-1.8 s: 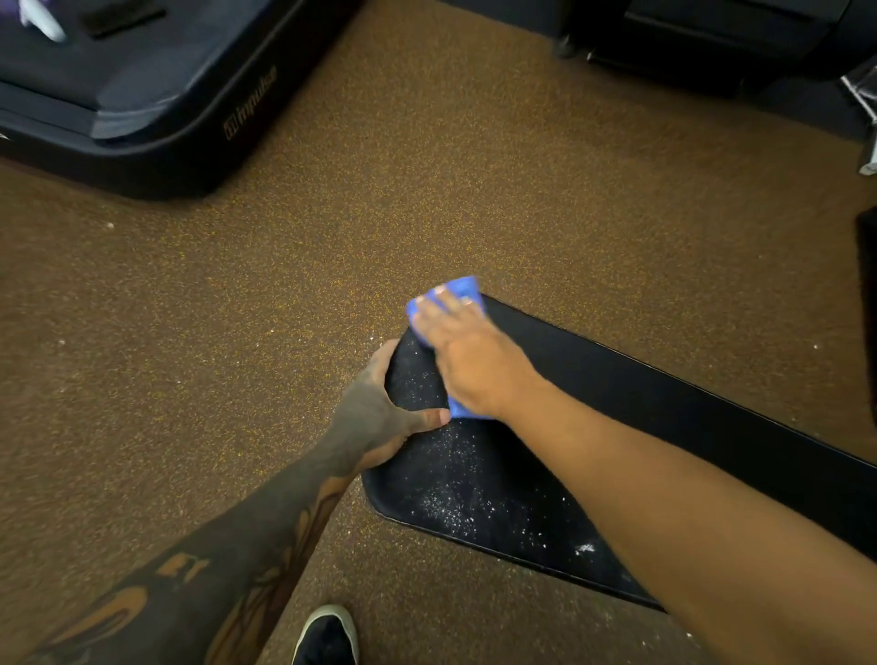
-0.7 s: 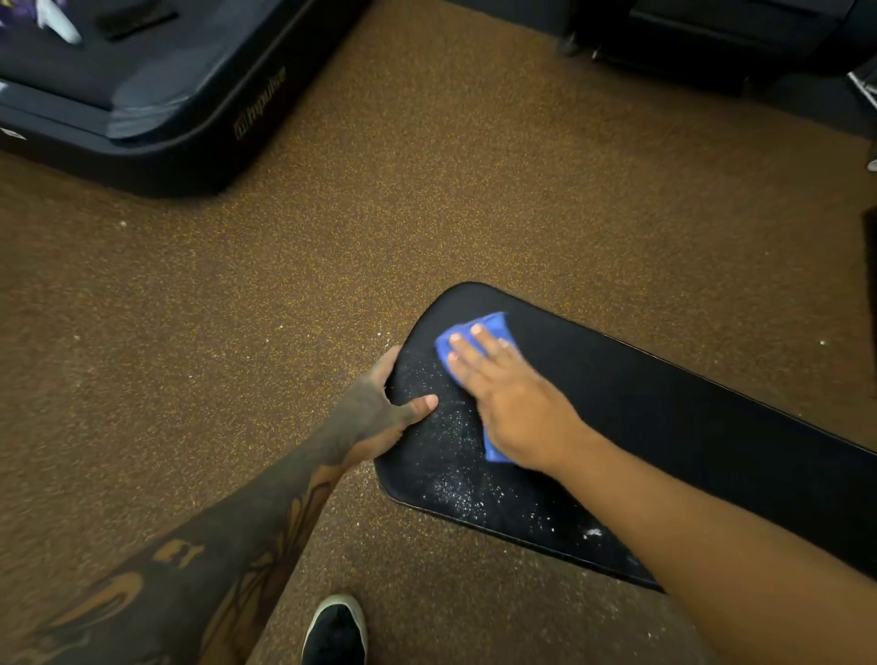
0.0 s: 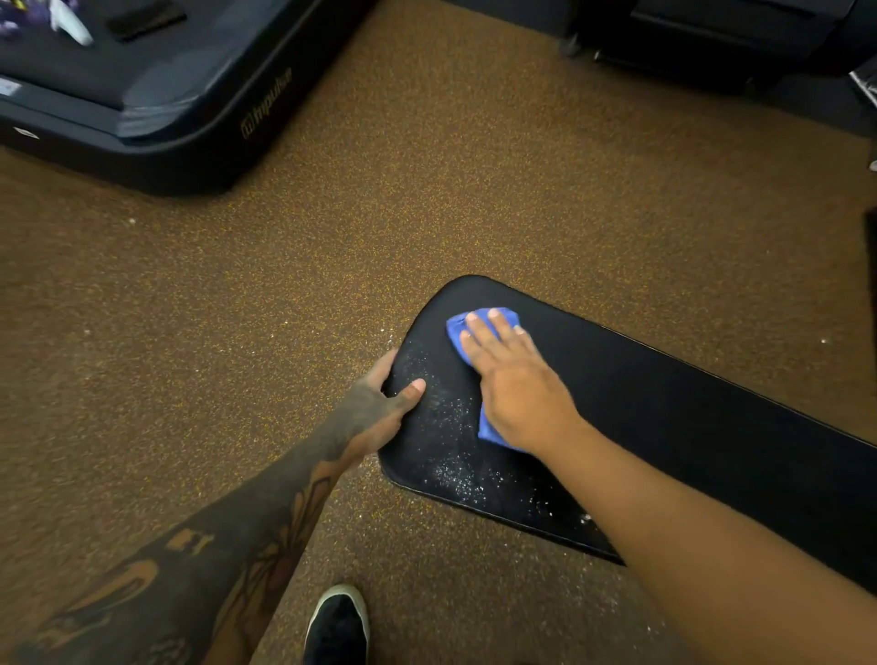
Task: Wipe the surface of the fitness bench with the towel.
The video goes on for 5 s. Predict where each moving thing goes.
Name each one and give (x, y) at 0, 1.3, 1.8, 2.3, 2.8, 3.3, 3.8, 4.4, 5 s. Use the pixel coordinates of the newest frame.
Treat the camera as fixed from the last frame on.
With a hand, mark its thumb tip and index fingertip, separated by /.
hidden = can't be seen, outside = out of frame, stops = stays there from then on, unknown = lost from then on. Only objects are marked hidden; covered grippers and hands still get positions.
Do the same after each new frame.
blue towel: (493, 374) (431, 394) (437, 396) (443, 445) (452, 457) (480, 493) (515, 490) (578, 493) (598, 488)
left hand: (418, 384)/(416, 351) (351, 367)/(404, 372) (336, 365)/(403, 377) (364, 361)/(406, 373) (388, 368)/(418, 392) (408, 375)/(389, 352) (431, 385)/(421, 339) (446, 393)/(440, 344) (452, 393)/(443, 345)
right hand: (493, 367)/(467, 321) (426, 408)/(388, 378) (434, 407)/(403, 375) (449, 460)/(401, 440) (452, 483)/(411, 459) (489, 517)/(445, 496) (503, 524)/(470, 485) (544, 511)/(525, 470) (557, 498)/(552, 438)

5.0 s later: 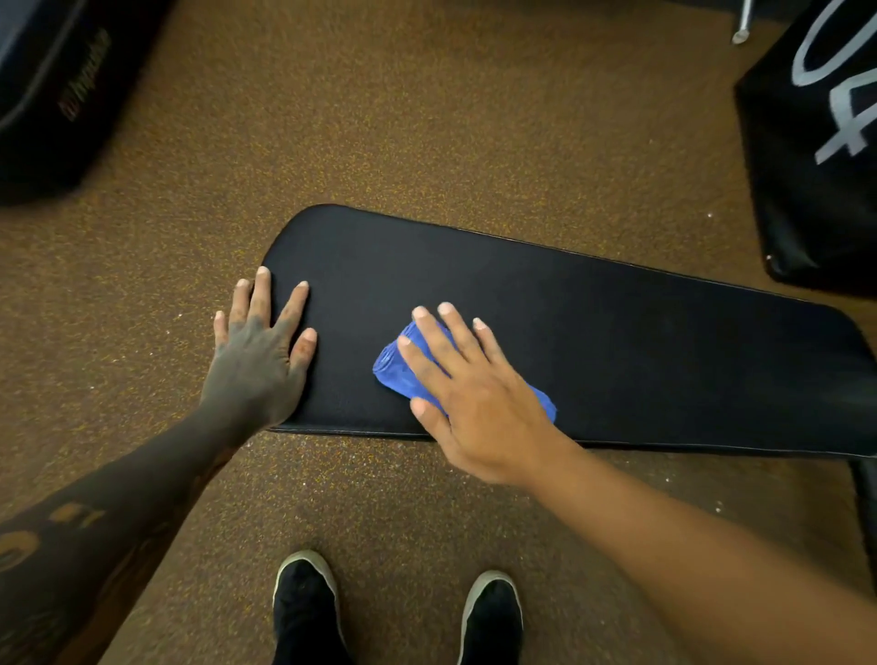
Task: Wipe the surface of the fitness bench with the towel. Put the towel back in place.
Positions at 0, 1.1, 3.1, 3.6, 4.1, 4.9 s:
blue towel: (459, 378) (493, 392) (360, 345) (314, 329) (321, 334) (280, 268)
right hand: (420, 397)/(410, 343) (465, 409)/(482, 365) (342, 345)/(319, 293) (281, 270)/(271, 226) (262, 276)/(246, 261) (331, 211)/(347, 187)

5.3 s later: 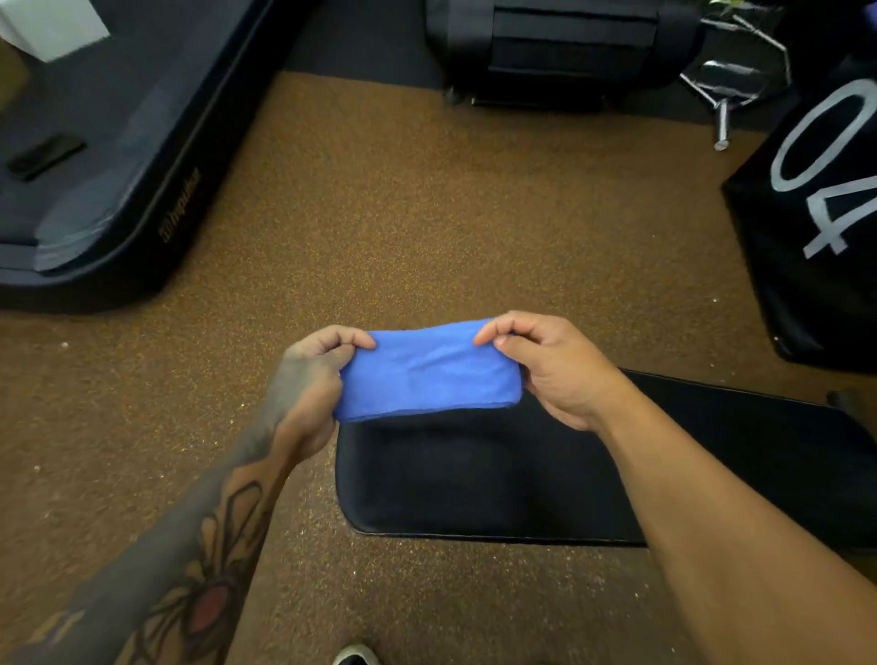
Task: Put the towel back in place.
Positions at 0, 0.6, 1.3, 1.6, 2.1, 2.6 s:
blue towel: (428, 369) (580, 244) outside outside outside outside
left hand: (356, 351)/(373, 352) (528, 282)/(525, 196) outside outside outside outside
right hand: (491, 344)/(476, 346) (637, 288)/(666, 205) outside outside outside outside

